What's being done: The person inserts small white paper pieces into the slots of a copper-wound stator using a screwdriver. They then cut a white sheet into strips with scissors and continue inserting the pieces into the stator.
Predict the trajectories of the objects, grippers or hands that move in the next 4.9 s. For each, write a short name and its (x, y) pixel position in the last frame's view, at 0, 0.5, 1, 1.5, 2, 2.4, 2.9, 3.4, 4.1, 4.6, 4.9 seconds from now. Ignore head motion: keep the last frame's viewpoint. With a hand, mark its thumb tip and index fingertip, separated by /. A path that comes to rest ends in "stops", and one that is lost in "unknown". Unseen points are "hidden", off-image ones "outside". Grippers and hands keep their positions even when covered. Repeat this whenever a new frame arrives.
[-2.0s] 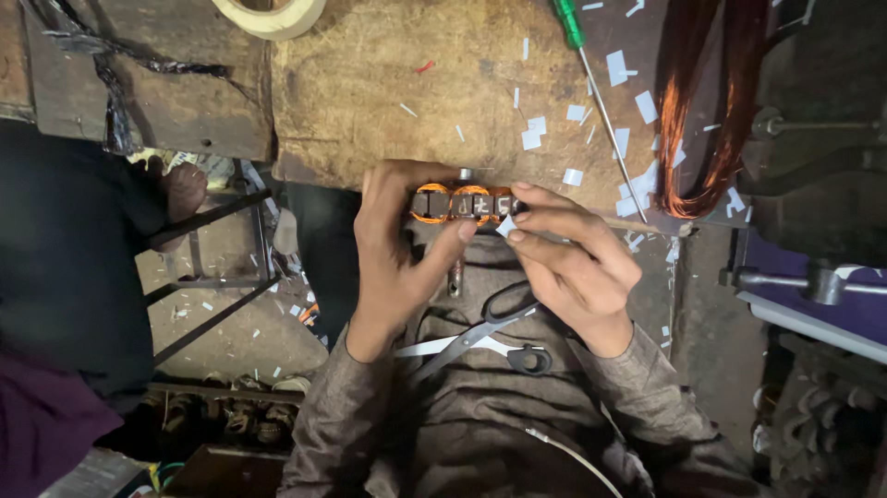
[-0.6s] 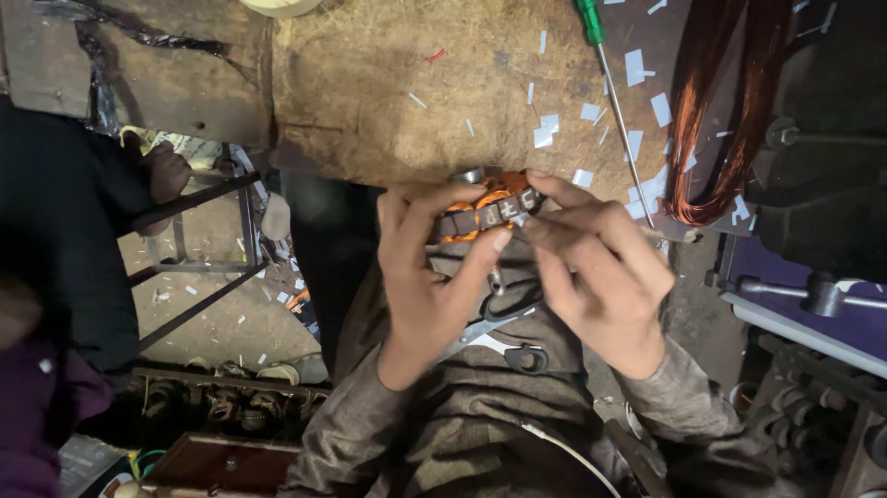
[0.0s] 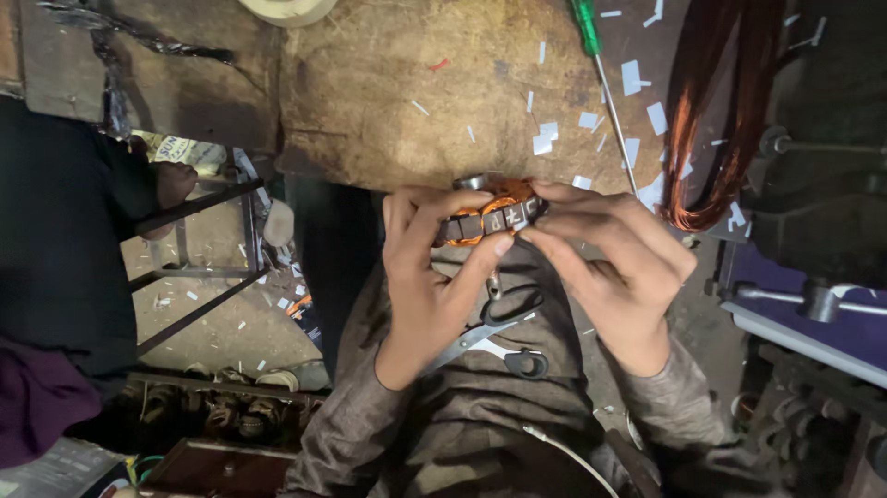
copper-wound stator: (489, 216) (496, 249) (499, 240) (518, 189) (532, 189) (537, 191) (534, 191) (542, 169) (543, 177) (525, 159) (542, 177)
green-handled screwdriver: (606, 94) (606, 94) (606, 94) (624, 73) (813, 109) (807, 221) (739, 208) (470, 273) (819, 167) (457, 198) (733, 140)
left hand: (508, 239)/(481, 198) (526, 308)/(484, 247) (524, 270)/(469, 201) (535, 213)/(506, 159) (540, 218)/(525, 158) (542, 217)/(532, 159) (539, 217)/(538, 162) (528, 210)/(539, 146) (545, 195)/(536, 152) (535, 202)/(533, 154) (545, 194)/(535, 149)
right hand: (529, 231)/(549, 211) (518, 288)/(537, 236) (567, 271)/(547, 213) (633, 139)/(661, 113) (741, 143)/(749, 125) (728, 215)/(741, 190) (606, 210)/(625, 184) (560, 237)/(553, 209) (703, 173)/(694, 160) (530, 214)/(559, 193) (665, 154)/(663, 148)

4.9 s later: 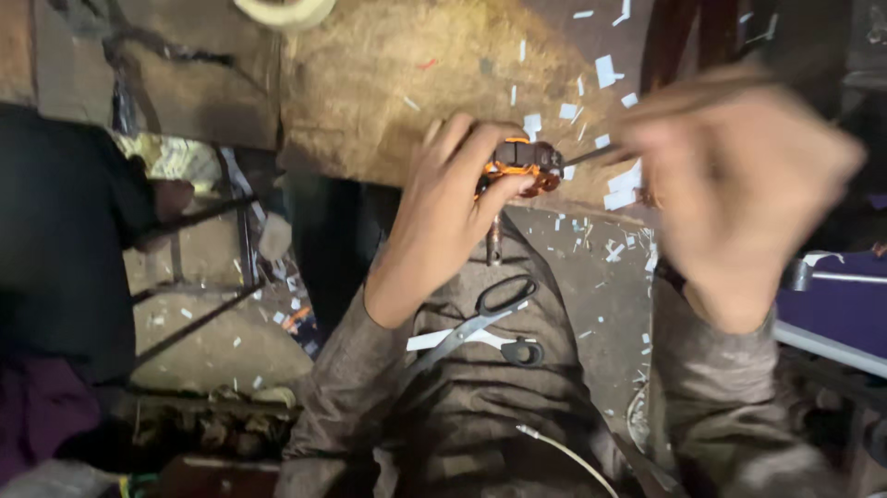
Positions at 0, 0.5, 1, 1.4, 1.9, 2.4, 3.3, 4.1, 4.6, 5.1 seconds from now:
copper-wound stator: (523, 165) (526, 165) (525, 161) (524, 164) (516, 165) (436, 117) (424, 115) stops
green-handled screwdriver: (693, 108) (740, 127) (737, 132) (710, 156) (795, 191) (584, 67) (568, 92) stops
black-handled scissors: (473, 331) (473, 331) (473, 331) (473, 331) (473, 331) (473, 331) (473, 331) (443, 341) (486, 344) (418, 293)
small white paper piece: hidden hidden hidden hidden hidden hidden hidden (396, 240) (327, 254) (342, 257)
left hand: (527, 181)/(514, 138) (532, 182)/(521, 137) (531, 179)/(518, 134) (538, 185)/(521, 135) (518, 181)/(504, 135) (421, 89)/(398, 69) (470, 249)/(463, 234) (393, 247)/(392, 242) (319, 262)/(327, 253) (344, 266)/(346, 259)
right hand: (626, 124)/(628, 122) (659, 127)/(641, 132) (650, 139)/(633, 136) (638, 149)/(633, 159) (720, 171)/(707, 163) (596, 140)/(617, 131) (523, 224)/(521, 209) (532, 345)/(496, 304) (498, 374)/(481, 331) (436, 340)/(429, 308)

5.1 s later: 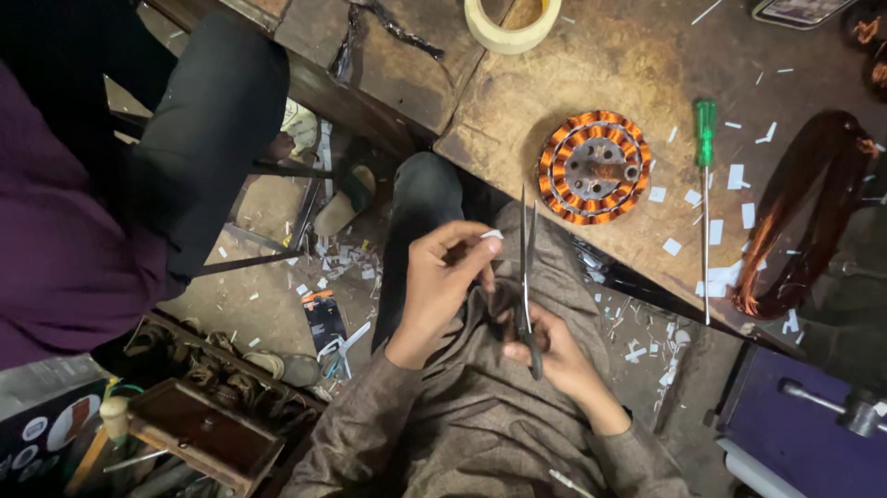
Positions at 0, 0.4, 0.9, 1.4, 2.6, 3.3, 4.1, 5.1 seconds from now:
black-handled scissors: (527, 297) (525, 292) (522, 302) (500, 305) (497, 309) (510, 300) stops
small white paper piece: (492, 235) (489, 226) (477, 231) (473, 238) (469, 239) hidden hidden hidden
left hand: (491, 242)/(492, 239) (486, 237)/(488, 235) (468, 239)/(474, 233) (466, 245)/(469, 245) (462, 244)/(468, 242) (417, 240)/(399, 200) (454, 244)/(443, 280) (428, 145)/(433, 143)
right hand: (501, 351)/(501, 323) (496, 357)/(502, 313) (490, 348)/(503, 313) (486, 353)/(493, 327) (480, 353)/(491, 324) (485, 341)/(496, 318) (480, 336)/(490, 313) (478, 324)/(491, 311)

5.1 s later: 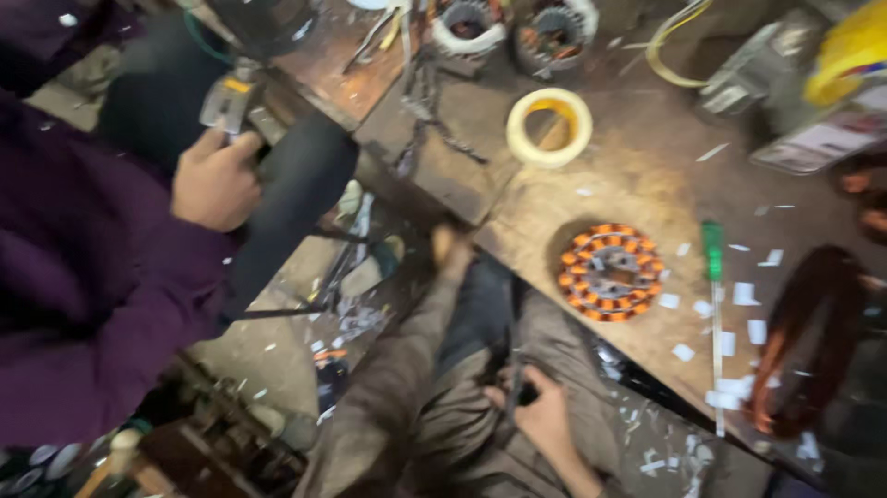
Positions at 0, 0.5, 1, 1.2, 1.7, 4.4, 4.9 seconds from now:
black-handled scissors: (511, 362) (509, 349) (504, 344) (500, 345) (522, 371) hidden (530, 325)
large white sheet: (371, 4) (371, 4) (474, 61) (509, 80) (518, 144) (463, 139) (443, 130)
left hand: (462, 217)/(467, 215) (419, 48)/(401, 40) outside (421, 79)/(450, 66) (415, 101)/(412, 93) (434, 272)/(446, 274) (426, 269)/(439, 269)

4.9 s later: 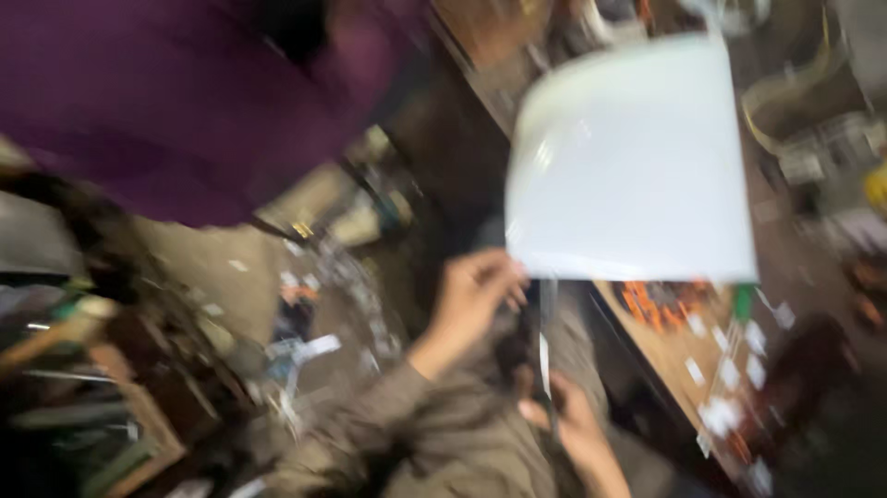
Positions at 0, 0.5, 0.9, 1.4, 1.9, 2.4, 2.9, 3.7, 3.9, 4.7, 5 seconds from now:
black-handled scissors: (545, 353) (544, 349) (545, 348) (546, 348) (549, 349) (545, 349) (545, 342) (546, 322) (546, 322) (543, 293) (544, 294)
large white sheet: (631, 166) (640, 195) (642, 198) (642, 199) (636, 203) (633, 208) (629, 212) (621, 211) (621, 210) (617, 224) (616, 227)
left hand: (521, 273)/(526, 277) (533, 294)/(536, 294) (535, 299)/(537, 296) (536, 302)/(537, 300) (533, 287)/(533, 286) (526, 272)/(528, 268) (519, 267)/(521, 262) (513, 263)/(516, 260) (506, 253)/(510, 249) (501, 250)/(507, 247) (495, 239)/(500, 236)
right hand: (525, 414)/(526, 386) (515, 404)/(520, 378) (513, 401)/(519, 377) (512, 400)/(521, 380) (518, 403)/(527, 381) (518, 400)/(527, 383) (520, 398)/(528, 378) (522, 385)/(526, 362) (523, 390)/(527, 376) (523, 376)/(532, 355) (527, 380)/(536, 363)

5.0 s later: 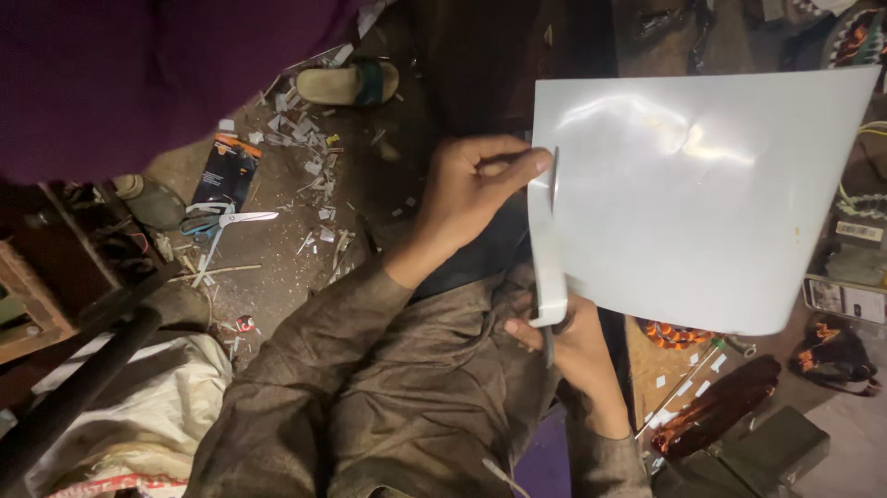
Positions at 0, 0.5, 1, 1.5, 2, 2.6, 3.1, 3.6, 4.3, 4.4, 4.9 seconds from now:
black-handled scissors: (553, 242) (551, 231) (551, 218) (551, 224) (558, 226) (599, 276) (484, 314) (470, 282) (513, 282) (500, 297) (515, 293)
large white sheet: (693, 201) (676, 206) (677, 214) (676, 223) (688, 224) (672, 217) (772, 199) hidden hidden hidden hidden
long white strip: hidden hidden hidden hidden (541, 234) (524, 228) hidden hidden (617, 227) (617, 205) (621, 189)
left hand: (540, 168)/(542, 166) (534, 152)/(538, 144) (531, 150)/(536, 150) (529, 153)/(534, 151) (548, 150)/(552, 149) (598, 162)/(594, 147) outside unknown
right hand: (507, 326)/(518, 310) (508, 315)/(532, 315) (510, 314)/(525, 303) (517, 307)/(522, 288) (518, 301)/(522, 286) (542, 298)/(547, 294) (460, 322)/(489, 326) (452, 314)/(468, 300) (463, 296)/(476, 290) (464, 297)/(475, 292) (463, 324)/(463, 303)

